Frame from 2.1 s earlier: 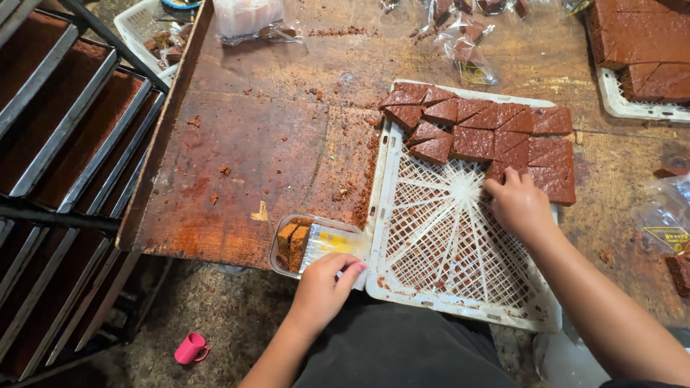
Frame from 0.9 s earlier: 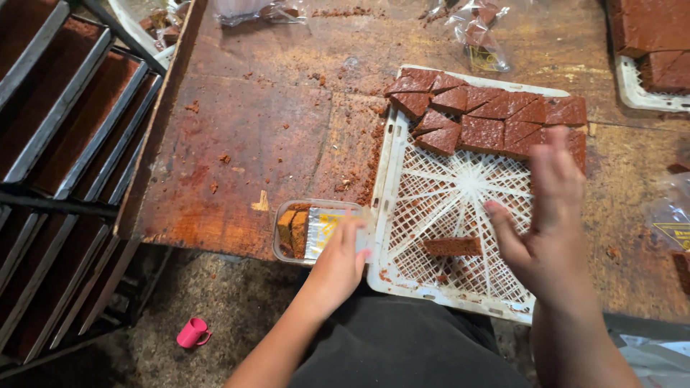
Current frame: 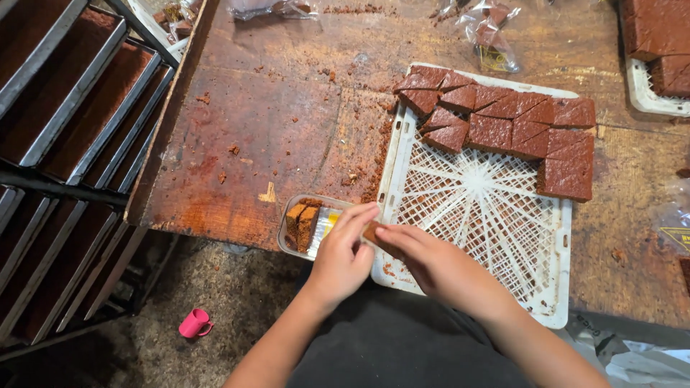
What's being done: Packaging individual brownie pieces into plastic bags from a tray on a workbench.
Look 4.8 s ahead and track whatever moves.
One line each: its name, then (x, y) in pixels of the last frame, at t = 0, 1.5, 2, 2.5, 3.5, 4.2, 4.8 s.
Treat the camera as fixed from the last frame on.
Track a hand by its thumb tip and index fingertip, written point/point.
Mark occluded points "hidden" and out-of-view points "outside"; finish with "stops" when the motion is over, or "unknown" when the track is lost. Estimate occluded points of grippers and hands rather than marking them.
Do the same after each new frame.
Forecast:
triangular brownie piece: (447, 138) (489, 177) (421, 223) (487, 140) hidden hidden hidden
triangular brownie piece: (441, 119) (441, 119) (441, 119) (441, 119) (465, 208) (413, 240) (446, 132)
triangular brownie piece: (483, 128) (483, 128) (483, 128) (483, 128) (483, 128) (483, 128) (455, 169)
clear plastic bag with yellow logo: hidden (356, 236) (363, 229) (467, 122) hidden hidden hidden
clear plastic bag with yellow logo: hidden hidden hidden hidden (359, 231) (362, 236) (451, 129)
left hand: (363, 243)/(379, 211) (347, 238)/(362, 223) (358, 251)/(375, 215) (372, 244)/(381, 232) (346, 236)/(345, 217) (357, 233)/(377, 216) (379, 244)/(373, 230)
right hand: (401, 255)/(379, 237) (489, 178)/(519, 150) (426, 245)/(426, 224) (475, 185)/(478, 134) (482, 219)/(494, 199) (430, 259)/(430, 239) (467, 183)/(446, 170)

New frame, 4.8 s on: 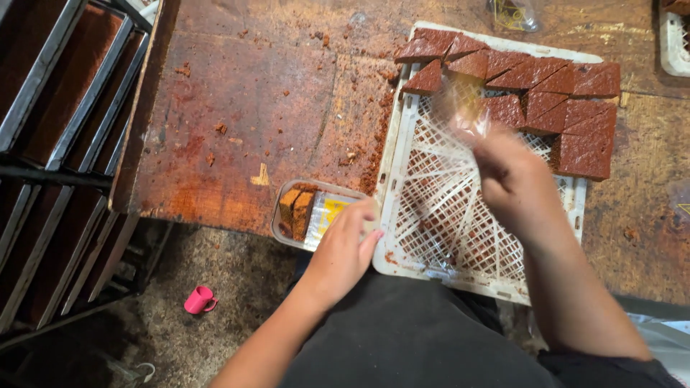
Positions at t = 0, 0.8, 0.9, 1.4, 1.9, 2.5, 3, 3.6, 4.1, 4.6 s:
triangular brownie piece: (463, 161) (426, 214) (402, 214) hidden hidden hidden hidden hidden hidden hidden
triangular brownie piece: (507, 113) (507, 113) (507, 113) (507, 113) (504, 135) (393, 220) (437, 206) (431, 218) (444, 209) hidden
clear plastic bag with yellow logo: hidden (362, 208) (373, 200) (518, 15) hidden hidden hidden hidden hidden hidden
clear plastic bag with yellow logo: hidden hidden hidden (363, 201) (359, 208) (370, 163) (336, 158) (365, 201) (440, 218) hidden
left hand: (381, 232)/(375, 218) (360, 213)/(379, 187) (383, 223)/(406, 187) (375, 230)/(365, 211) (360, 217)/(341, 224) (377, 222)/(407, 187) (360, 194)/(376, 163) (348, 216)/(374, 170) (392, 230)/(409, 223) (366, 236)/(378, 229)
right hand: (480, 167)/(457, 153) (448, 236)/(442, 217) (426, 244)/(403, 219) (543, 112)/(618, 40) (504, 145)/(509, 126) (405, 233)/(394, 234) (451, 226)/(448, 218) (447, 230)/(455, 214) (471, 215)/(427, 193) (533, 133)/(531, 109)

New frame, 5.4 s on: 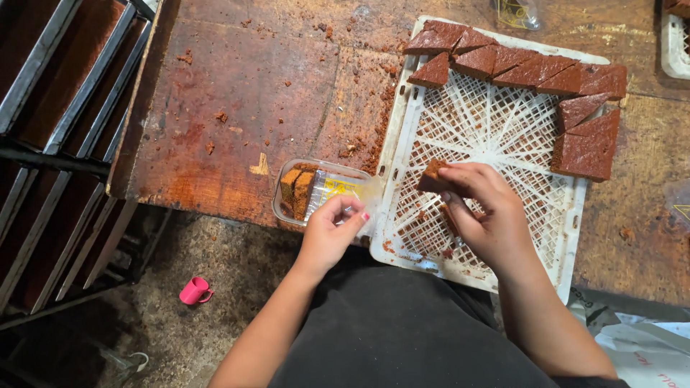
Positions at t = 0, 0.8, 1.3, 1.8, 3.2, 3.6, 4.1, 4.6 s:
triangular brownie piece: (551, 116) (551, 116) (459, 200) (426, 206) hidden hidden hidden hidden
triangular brownie piece: hidden hidden hidden hidden hidden (440, 175) (442, 180) (428, 209)
clear plastic bag with yellow logo: hidden (351, 196) (354, 205) (423, 182) hidden hidden hidden hidden
clear plastic bag with yellow logo: hidden hidden hidden hidden (352, 208) (353, 202) (356, 203) (428, 216)
left hand: (364, 212)/(359, 206) (368, 224)/(362, 222) (364, 217)/(356, 213) (401, 247)/(431, 229) (356, 226)/(355, 221) (348, 208)/(351, 215) (353, 221)/(370, 198) (392, 224)/(409, 214)
right hand: (441, 197)/(439, 175) (508, 182)/(505, 145) (467, 208)/(467, 189) (425, 214)/(442, 191) (601, 42)/(605, 53) (444, 192)/(449, 166) (443, 204)/(430, 163) (445, 202)/(426, 178)

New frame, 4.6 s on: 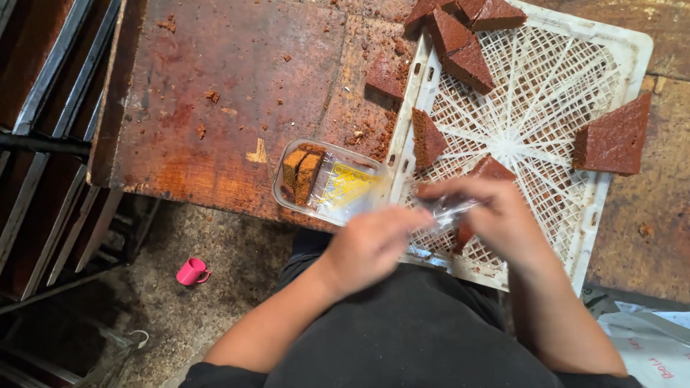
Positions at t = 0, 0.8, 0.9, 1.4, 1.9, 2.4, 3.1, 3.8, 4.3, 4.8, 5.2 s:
triangular brownie piece: (426, 138) (404, 192) (381, 205) hidden hidden hidden hidden hidden hidden hidden hidden
triangular brownie piece: (464, 234) (464, 234) (464, 234) (470, 218) (472, 203) (485, 196) hidden hidden hidden hidden hidden
triangular brownie piece: (493, 171) (493, 171) (493, 171) (493, 171) (493, 171) (493, 171) (493, 171) (504, 174) (474, 199) (443, 226) (417, 248)
clear plastic bag with yellow logo: hidden hidden hidden (363, 187) (365, 193) (364, 193) outside hidden hidden hidden hidden
clear plastic bag with yellow logo: hidden hidden hidden hidden hidden hidden (359, 183) (356, 188) (361, 190) (370, 192) (392, 194)
left hand: (403, 222)/(422, 213) (356, 202)/(381, 182) (370, 207)/(395, 180) (375, 221)/(368, 222) (363, 208)/(371, 199) (369, 205)/(376, 199) (388, 216)/(379, 196) (356, 200)/(372, 197) (359, 209)/(382, 193) (378, 224)/(390, 188) (402, 253)/(435, 217)
right hand: (461, 197)/(441, 171) (423, 209)/(418, 191) (404, 226)/(390, 206) (476, 193)/(491, 202) (484, 211)/(483, 192) (493, 211)/(503, 192) (530, 176)/(521, 146) (507, 197)/(523, 176) unknown

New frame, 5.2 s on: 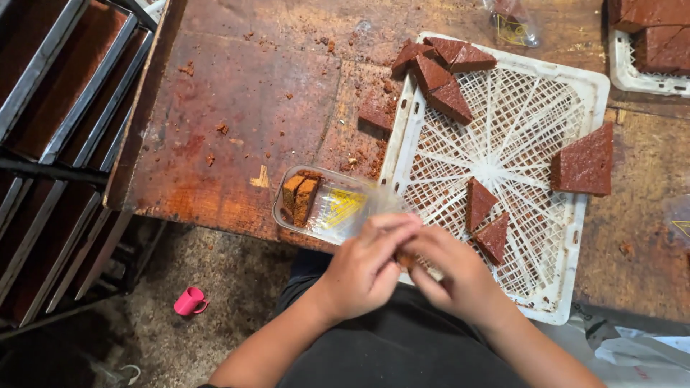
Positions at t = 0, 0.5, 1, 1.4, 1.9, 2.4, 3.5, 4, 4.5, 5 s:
triangular brownie piece: (479, 203) (479, 203) (497, 214) (487, 230) (400, 248) hidden hidden hidden hidden hidden
triangular brownie piece: (450, 100) (450, 100) (450, 100) (450, 100) (450, 100) (450, 100) (450, 100) (441, 141) (388, 212) hidden
clear plastic bag with yellow logo: hidden (349, 207) (350, 209) (354, 212) (372, 209) hidden hidden hidden hidden hidden
clear plastic bag with yellow logo: hidden hidden hidden hidden hidden (356, 207) (446, 26) hidden hidden hidden
clear plastic bag with yellow logo: hidden hidden hidden hidden hidden hidden (341, 199) (352, 205) (346, 200) (427, 4)
left hand: (393, 263)/(421, 229) (361, 238)/(363, 232) (361, 219)/(354, 218) (348, 218)/(340, 223) (385, 247)/(414, 218) (379, 230)/(377, 224) (376, 232)/(378, 213) (357, 230)/(355, 223) (352, 225)/(374, 193) (377, 241)/(357, 208)
right hand: (420, 259)/(409, 241) (515, 179)/(529, 152) (497, 210)/(511, 193) (508, 224)/(511, 224) (408, 254)/(401, 233) (462, 223)/(435, 207) (470, 129)/(457, 99) (437, 142)/(435, 128) (402, 220)/(391, 201) (439, 111)/(431, 74)

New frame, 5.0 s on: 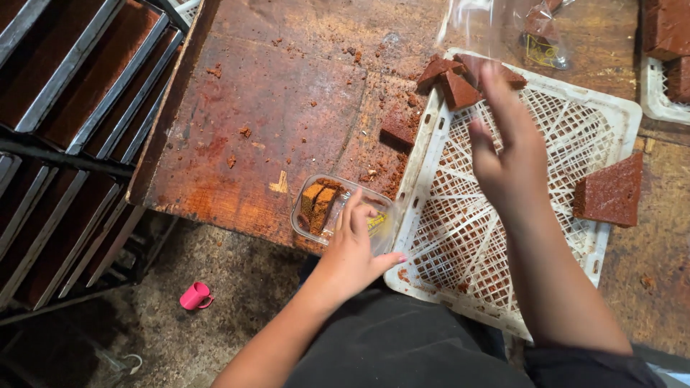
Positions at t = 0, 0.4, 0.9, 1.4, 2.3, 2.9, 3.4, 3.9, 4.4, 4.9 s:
triangular brownie piece: (398, 129) (387, 142) (495, 202) (495, 204) (405, 195) (405, 195) (405, 195) (421, 202) (425, 228) (441, 226)
triangular brownie piece: (459, 92) (459, 92) (459, 92) (459, 92) (452, 146) (447, 192) (443, 221) hidden hidden hidden
triangular brownie piece: (433, 73) (433, 73) (433, 73) (433, 73) (434, 72) (449, 129) (467, 196) stops
clear plastic bag with yellow logo: (372, 221) (356, 213) (363, 212) (359, 218) (359, 206) (367, 208) (437, 231) hidden hidden hidden
left hand: (396, 257)/(380, 222) (374, 240)/(371, 242) (372, 239)/(364, 233) (368, 236)/(371, 230) (364, 229)/(379, 206) (371, 240)/(399, 211) (396, 248)/(407, 236) (370, 231)/(373, 227) (364, 226)/(369, 219) (353, 212)/(354, 209)
right hand: (472, 133)/(468, 96) (381, 158)/(387, 119) (503, 203)/(518, 197) (496, 210)/(512, 197) (430, 98)/(435, 45) (450, 207)/(452, 181) (467, 229)/(434, 194) (410, 220)/(415, 203) (427, 236)/(431, 221) (444, 233)/(445, 218)

